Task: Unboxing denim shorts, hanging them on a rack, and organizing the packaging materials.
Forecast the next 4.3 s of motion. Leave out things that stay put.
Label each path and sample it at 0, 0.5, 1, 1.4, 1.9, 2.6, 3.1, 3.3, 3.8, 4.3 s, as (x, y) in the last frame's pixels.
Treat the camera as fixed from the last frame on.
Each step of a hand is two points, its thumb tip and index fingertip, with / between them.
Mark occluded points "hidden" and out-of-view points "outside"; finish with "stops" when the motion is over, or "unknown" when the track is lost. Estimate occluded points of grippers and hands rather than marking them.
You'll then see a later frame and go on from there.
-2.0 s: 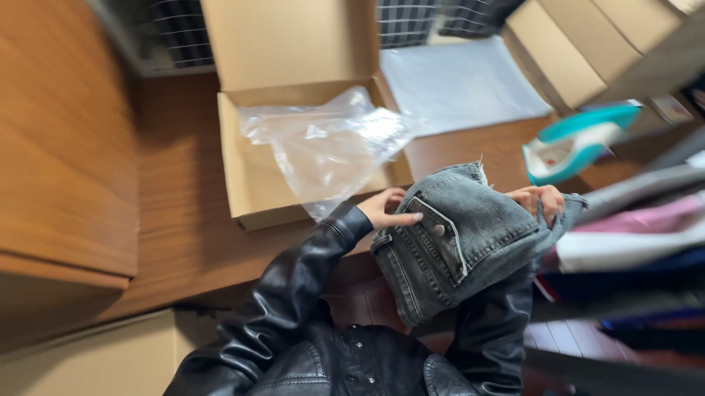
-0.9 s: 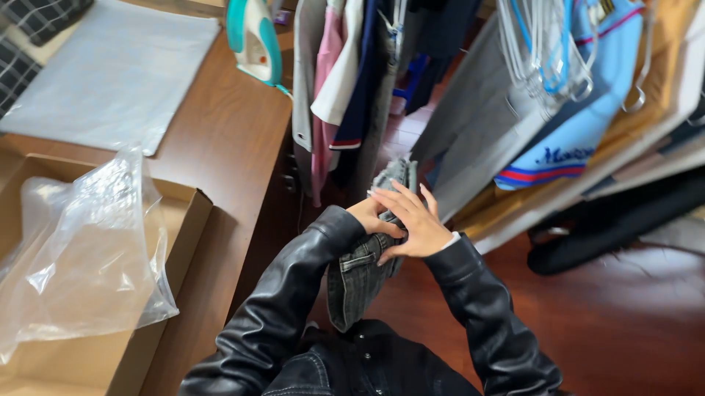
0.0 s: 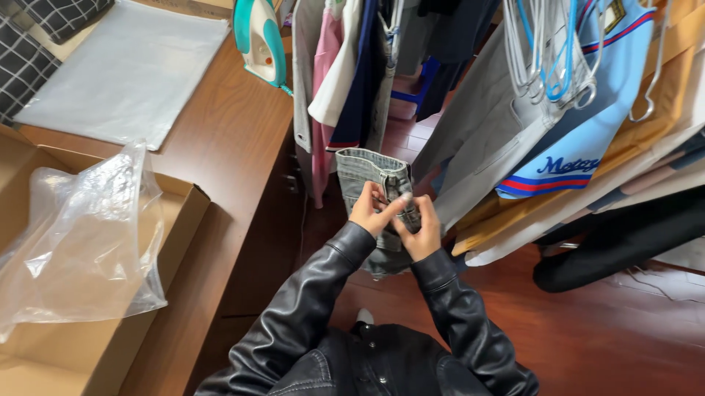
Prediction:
gray denim shorts: (377, 204) (431, 243) (440, 217) (440, 209) (437, 164) (442, 149) (437, 137) (434, 129) (431, 134) (454, 185)
silver wire hanger: hidden hidden hidden hidden hidden (541, 4) outside outside outside (558, 34)
left hand: (403, 203)/(385, 196) (433, 195)/(433, 200) (352, 166)/(360, 157) (358, 149)/(367, 154) (371, 122)/(377, 129) (377, 107)/(382, 116) (374, 103)/(379, 111) (370, 98)/(376, 107) (352, 98)/(359, 105) (360, 108)/(351, 86)
right hand: (392, 216)/(408, 206) (451, 199)/(446, 202) (551, 190)/(546, 199) (546, 154)/(536, 150) (549, 110)/(551, 103) (552, 96)/(556, 90) (541, 74)/(528, 74) (548, 68)/(525, 84) (554, 85)/(530, 103) (613, 183)/(569, 193)

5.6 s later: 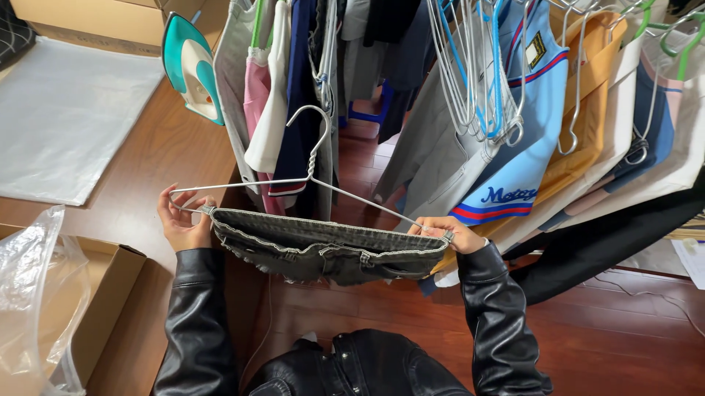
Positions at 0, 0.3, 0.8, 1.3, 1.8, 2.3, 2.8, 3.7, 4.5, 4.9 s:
gray denim shorts: (328, 252) (325, 253) (330, 238) (343, 241) (369, 236) (363, 243) (349, 241) (372, 244) (429, 249) (373, 198)
silver wire hanger: (311, 189) (324, 188) (350, 188) (356, 187) (384, 190) (380, 193) (378, 184) (396, 211) (412, 184) (390, 100)
left hand: (212, 199)/(170, 188) (220, 195)/(193, 185) (222, 196)/(223, 190) (223, 190)/(234, 191) (247, 216)/(249, 219) (251, 222)/(248, 223) (250, 202)/(264, 197) (288, 182)/(287, 182) (323, 178)/(335, 169) (312, 170)/(314, 161)
right hand: (427, 229)/(426, 246) (429, 239)/(435, 249) (442, 223)/(439, 223) (449, 225)/(445, 219) (475, 213)/(468, 207) (477, 211)/(468, 203) (466, 208)/(465, 212) (478, 227)/(490, 247) (465, 223)/(466, 223) (410, 155)/(406, 174)

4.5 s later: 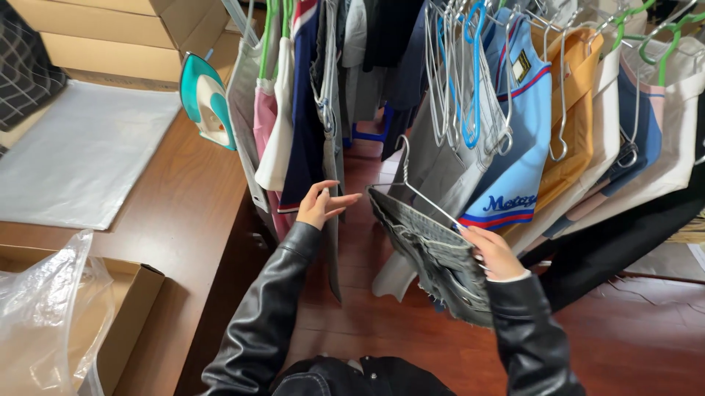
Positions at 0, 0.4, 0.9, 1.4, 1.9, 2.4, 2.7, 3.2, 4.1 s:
gray denim shorts: (435, 259) (377, 211) (361, 61) (348, 94) (362, 139) (362, 139) (362, 139) hidden hidden
silver wire hanger: (409, 191) (382, 116) (362, 12) (342, 22) (343, 49) hidden hidden hidden hidden
clear plastic bag: (53, 324) (53, 324) (53, 324) (53, 324) (53, 324) (53, 324) (53, 324) outside outside
left hand: (326, 191)/(337, 182) (315, 183)/(317, 175) (277, 168)/(289, 157) (259, 172)/(270, 161) (250, 225)/(257, 213) (164, 360)/(168, 343) outside outside/(93, 393) outside
right hand: (464, 228)/(465, 228) (406, 165)/(403, 184) (370, 84)/(369, 97) (355, 92)/(359, 104) (318, 192)/(332, 181) (213, 311)/(215, 301) (164, 373)/(164, 363) (97, 374)/(107, 370) (172, 238)/(155, 224)

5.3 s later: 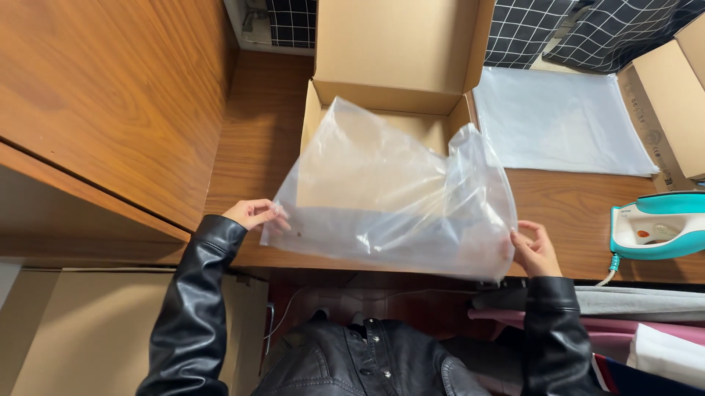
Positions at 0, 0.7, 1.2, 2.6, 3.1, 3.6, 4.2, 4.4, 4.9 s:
clear plastic bag: (397, 198) (386, 190) (385, 209) (372, 213) (374, 209) (388, 206) (502, 194) (513, 182) (531, 131)
left hand: (285, 209)/(288, 210) (275, 187)/(278, 192) (282, 177)/(283, 180) (286, 152)/(286, 154) (282, 131)/(285, 134) (332, 109)/(333, 114) (441, 114)/(442, 111) (483, 98)/(483, 97) (508, 75)/(512, 66)
right hand: (512, 233)/(518, 223) (519, 225)/(505, 225) (507, 216)/(501, 220) (509, 159)/(503, 163) (504, 171)/(508, 167) (507, 235)/(509, 238) (587, 171)/(615, 161) (592, 162)/(620, 150) (592, 115)/(619, 96)

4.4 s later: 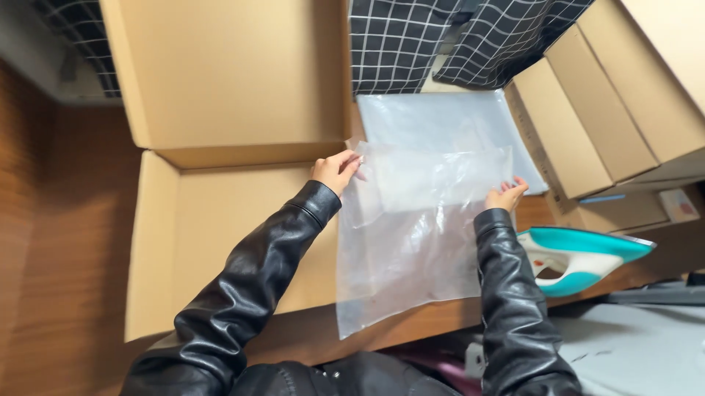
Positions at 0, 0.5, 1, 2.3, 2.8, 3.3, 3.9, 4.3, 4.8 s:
clear plastic bag: (419, 231) (441, 160) (449, 135) (450, 140) (448, 139) (448, 138) (451, 137) stops
left hand: (360, 163)/(362, 159) (394, 119)/(396, 108) (378, 112)/(367, 96) (370, 134)/(372, 121) (373, 127)/(372, 110) (375, 124)/(374, 106) (461, 189)/(453, 172) (444, 183)/(434, 166) (419, 171)/(403, 157)
right hand: (494, 192)/(516, 179) (489, 140)/(509, 122) (488, 114)/(502, 96) (458, 134)/(474, 126) (481, 150)/(501, 145) (505, 165)/(519, 160) (494, 170)/(506, 160) (465, 173)/(477, 162) (496, 159)/(515, 156)

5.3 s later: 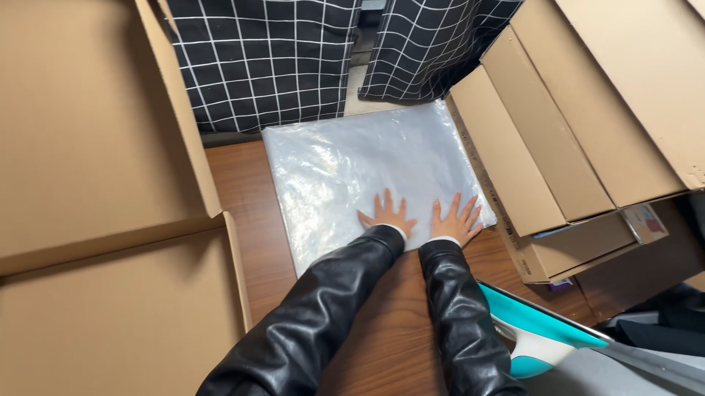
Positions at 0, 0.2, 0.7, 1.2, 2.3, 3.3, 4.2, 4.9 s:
clear plastic bag: (374, 181) (375, 179) (370, 188) (379, 182) (391, 202) stops
cardboard box with hinged lid: (110, 286) (110, 286) (110, 286) (110, 286) (110, 286) (110, 286) (105, 362) outside
left hand: (413, 219)/(403, 200) (372, 199)/(365, 179) (319, 180)/(305, 159) (318, 175)/(308, 156) (337, 212)/(323, 186) (11, 373)/(23, 339) outside outside
right hand: (436, 203)/(458, 195) (435, 203)/(458, 195) (390, 191)/(407, 176) (385, 143)/(395, 124) (420, 214)/(452, 205) (193, 196)/(233, 161) (171, 316)/(194, 273) outside

